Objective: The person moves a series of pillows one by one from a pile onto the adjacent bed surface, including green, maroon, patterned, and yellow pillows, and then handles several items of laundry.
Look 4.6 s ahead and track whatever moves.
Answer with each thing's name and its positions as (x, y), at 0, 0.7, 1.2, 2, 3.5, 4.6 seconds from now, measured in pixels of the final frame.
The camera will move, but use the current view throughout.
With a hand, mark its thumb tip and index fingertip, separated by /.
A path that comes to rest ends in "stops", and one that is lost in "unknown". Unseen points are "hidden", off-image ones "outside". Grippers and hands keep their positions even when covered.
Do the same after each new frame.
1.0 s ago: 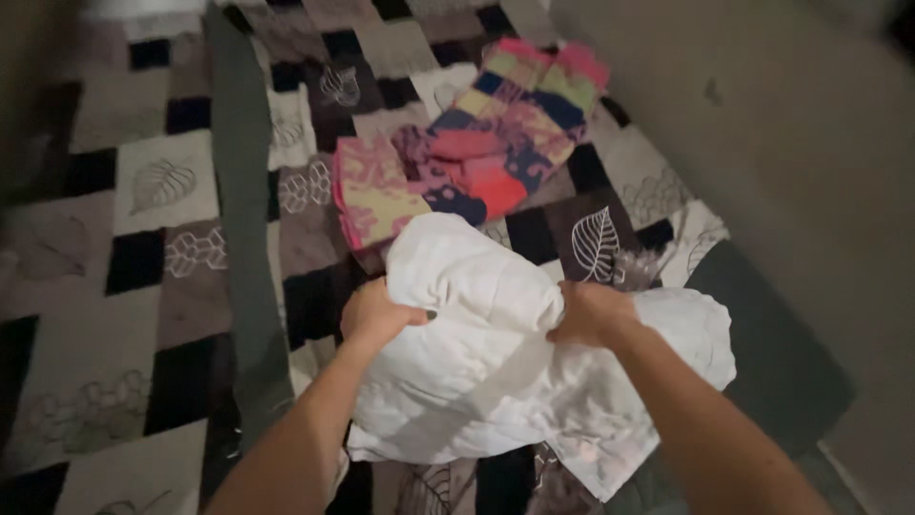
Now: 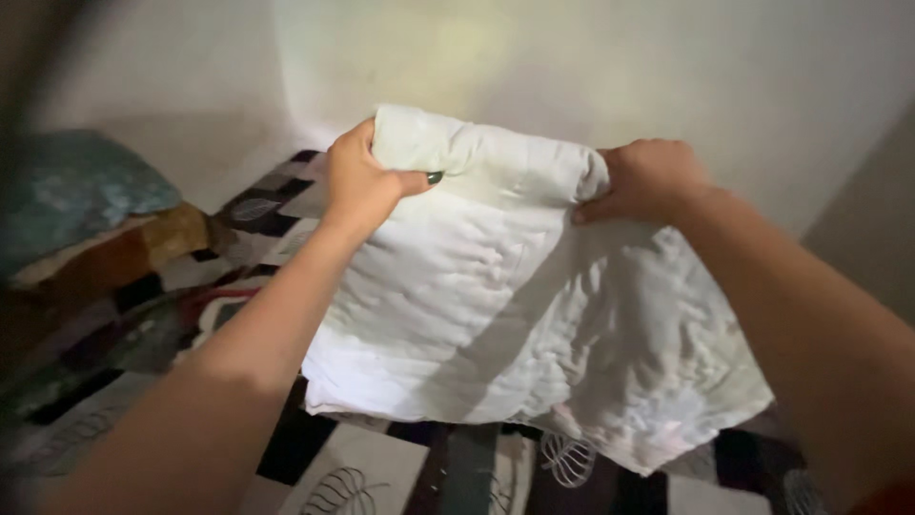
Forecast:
white cloth: (515, 286) (246, 319) (257, 347) (243, 359) stops
pink multicolored towel: (669, 322) (669, 322) (669, 322) (669, 322) (669, 322) (694, 344)
left hand: (430, 172)/(417, 134) (170, 285)/(140, 259) (250, 283)/(235, 255) (393, 241)/(384, 217) (640, 313)/(629, 292) (652, 369)/(648, 353)
right hand: (577, 224)/(586, 167) (302, 255)/(300, 239) (287, 261)/(279, 225) (459, 228)/(471, 185) (748, 328)/(753, 297) (712, 360)/(701, 362)

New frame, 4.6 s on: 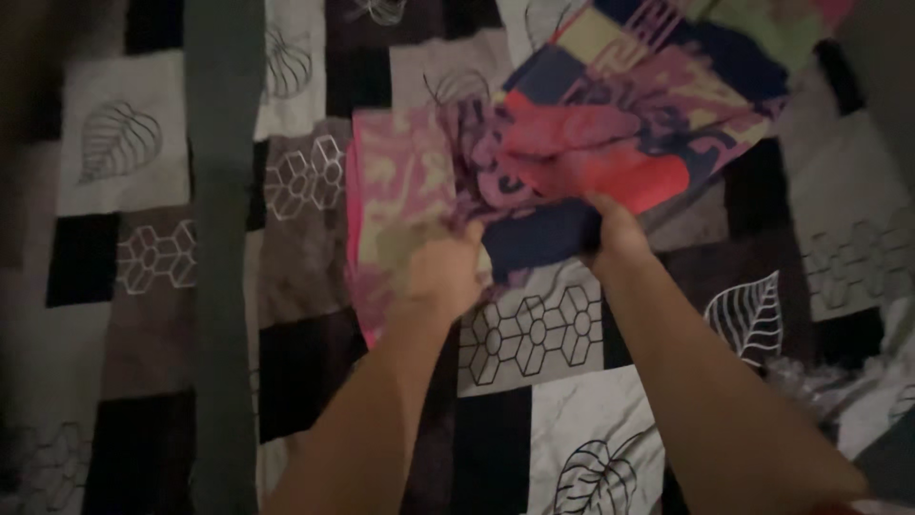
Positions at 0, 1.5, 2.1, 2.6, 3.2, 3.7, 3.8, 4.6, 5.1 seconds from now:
pink multicolored towel: (565, 164) hidden hidden outside outside stops

